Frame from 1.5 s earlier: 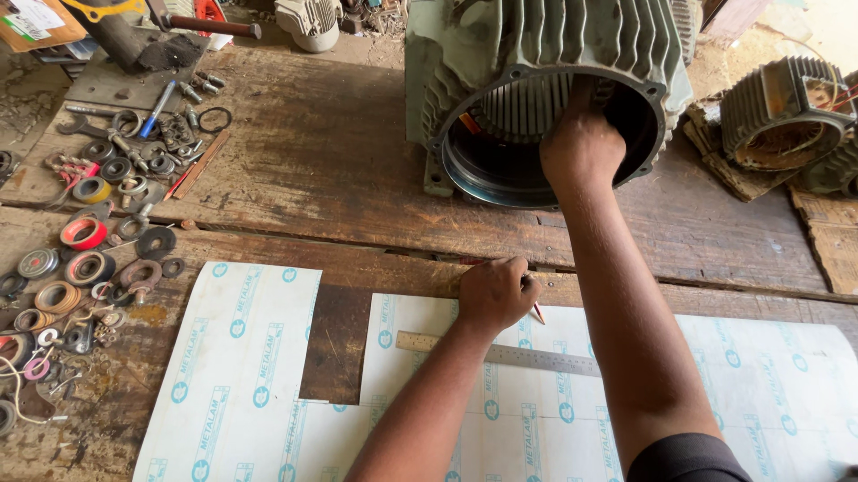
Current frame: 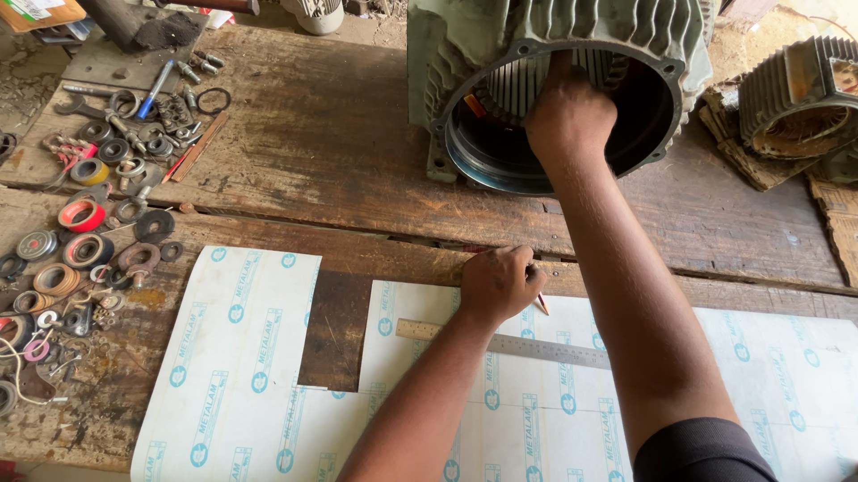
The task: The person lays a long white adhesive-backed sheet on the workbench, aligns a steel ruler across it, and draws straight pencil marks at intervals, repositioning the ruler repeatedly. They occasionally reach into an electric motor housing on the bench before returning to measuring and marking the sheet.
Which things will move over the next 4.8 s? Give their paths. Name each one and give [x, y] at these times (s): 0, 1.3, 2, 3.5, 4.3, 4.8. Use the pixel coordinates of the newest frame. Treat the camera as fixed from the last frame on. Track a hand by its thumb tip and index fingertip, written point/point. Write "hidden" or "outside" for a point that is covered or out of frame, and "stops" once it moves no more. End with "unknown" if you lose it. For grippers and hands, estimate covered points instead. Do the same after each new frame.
right hand: [557, 95]/[577, 45] [529, 107]/[539, 46] [514, 115]/[522, 54] [500, 137]/[490, 77] [489, 157]/[483, 88] [488, 162]/[486, 94]

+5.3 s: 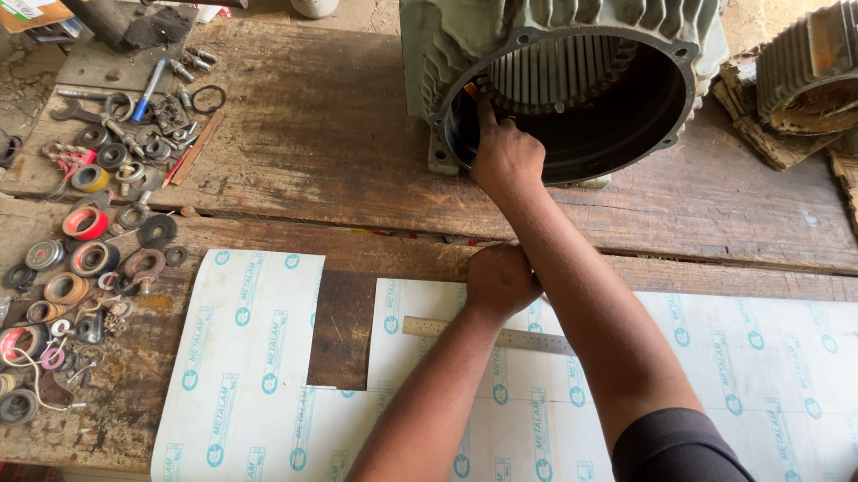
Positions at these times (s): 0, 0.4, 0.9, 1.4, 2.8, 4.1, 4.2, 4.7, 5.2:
red pencil: hidden hidden [545, 291] [544, 288] [544, 287] [496, 379] [473, 402] [573, 379] [493, 334]
left hand: [554, 257]/[532, 268] [548, 259]/[533, 267] [550, 260]/[530, 268] [546, 260]/[528, 265] [546, 263]/[529, 266] [492, 356]/[483, 356] [468, 386]/[462, 387] [342, 434]/[316, 416] [422, 394]/[382, 336]
right hand: [493, 157]/[490, 91] [501, 158]/[496, 96] [510, 160]/[506, 103] [521, 161]/[517, 109] [551, 157]/[552, 112] outside/[554, 466] [493, 471]/[509, 434] [572, 402]/[554, 379] [472, 358]/[477, 325]

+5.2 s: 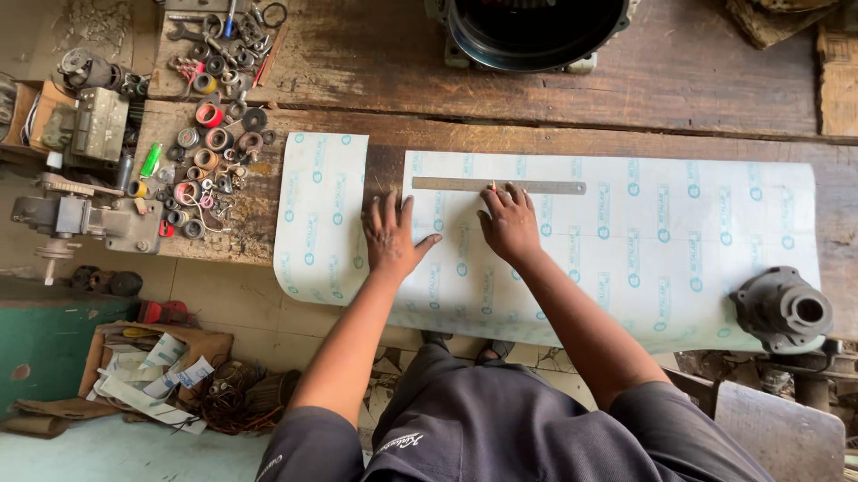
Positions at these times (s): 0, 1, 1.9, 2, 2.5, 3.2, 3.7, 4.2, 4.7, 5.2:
steel ruler: [499, 186] [496, 167] stops
red pencil: [495, 191] [496, 188] [497, 192] [496, 189] [497, 191] [496, 198] [498, 199] [494, 204] [459, 161] [462, 168]
left hand: [442, 237]/[413, 195] [446, 210]/[429, 171] [443, 210]/[430, 180] [443, 212]/[430, 179] [449, 221]/[428, 177] stops
right hand: [478, 210]/[482, 185] [460, 218]/[483, 184] [468, 219]/[482, 193] [469, 216]/[483, 189] [470, 215]/[484, 190] [469, 222]/[484, 195] [470, 223]/[484, 195] [473, 214]/[487, 186] [455, 156]/[454, 153] [458, 166]/[459, 164]

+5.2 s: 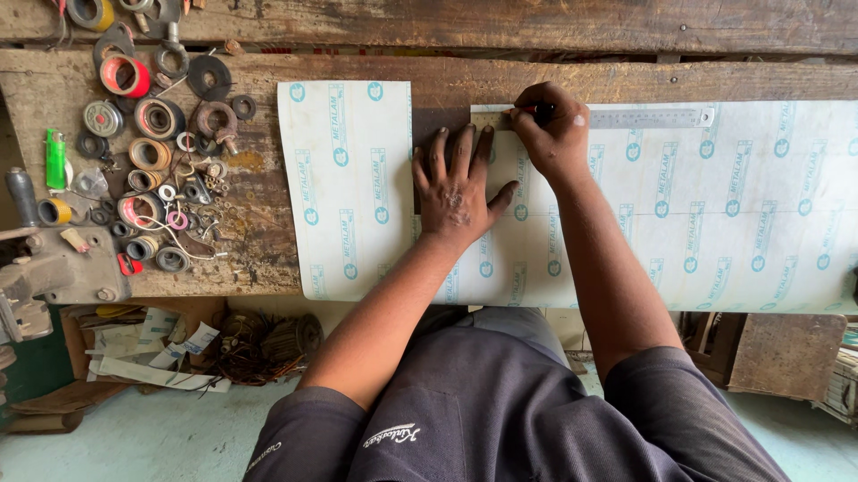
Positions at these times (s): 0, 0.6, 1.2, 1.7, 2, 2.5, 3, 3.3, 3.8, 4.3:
red pencil: [526, 111] [523, 111] [554, 110] [547, 111] [545, 109] [586, 106] [577, 111] [576, 110] [576, 110] [619, 110]
right hand: [520, 110]/[521, 106] [517, 107]/[518, 102] [550, 109]/[552, 105] [541, 109]/[543, 105] [541, 109]/[543, 105] [579, 106]/[577, 96] [573, 108]/[576, 105] [568, 109]/[573, 106] [570, 106]/[573, 102] [608, 102]/[608, 93]

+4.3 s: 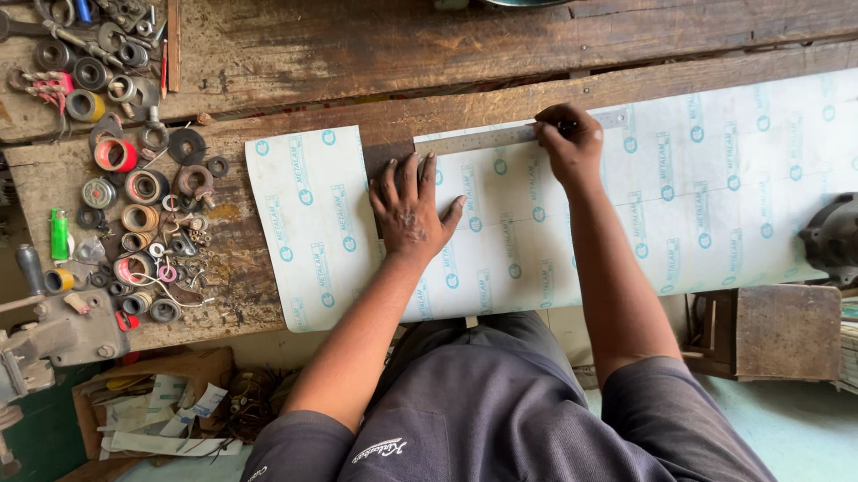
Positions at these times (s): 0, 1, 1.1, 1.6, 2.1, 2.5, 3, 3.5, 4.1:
red pencil: [550, 125] [527, 126] [528, 125] [556, 121] [555, 122] [552, 121] [574, 115] stops
right hand: [538, 119]/[537, 112] [526, 126]/[522, 122] [524, 124]/[521, 120] [552, 121]/[550, 116] [551, 122]/[549, 117] [549, 119]/[548, 114] [574, 115]/[572, 111] stops

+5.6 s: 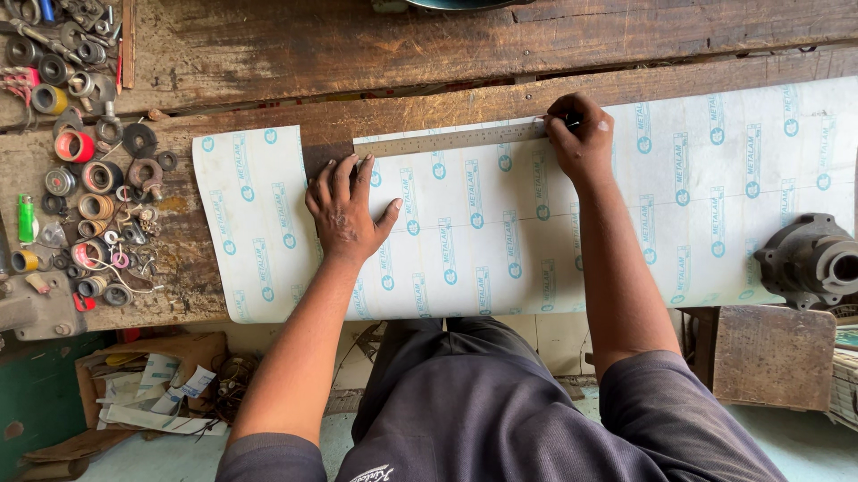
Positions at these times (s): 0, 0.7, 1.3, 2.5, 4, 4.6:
steel ruler: [468, 138] [464, 133] [625, 127] [644, 121] stops
red pencil: [554, 119] [539, 128] [587, 129] [597, 143] [619, 122] [578, 119]
left hand: [398, 200]/[367, 160] [406, 197]/[375, 155] [543, 186]/[518, 145] [561, 193]/[538, 146] [560, 192]/[533, 140] [567, 195]/[535, 143]
right hand: [552, 118]/[552, 114] [539, 152]/[534, 129] [572, 166]/[577, 134] [580, 181]/[584, 150] [607, 118]/[601, 111] [568, 120]/[571, 114]

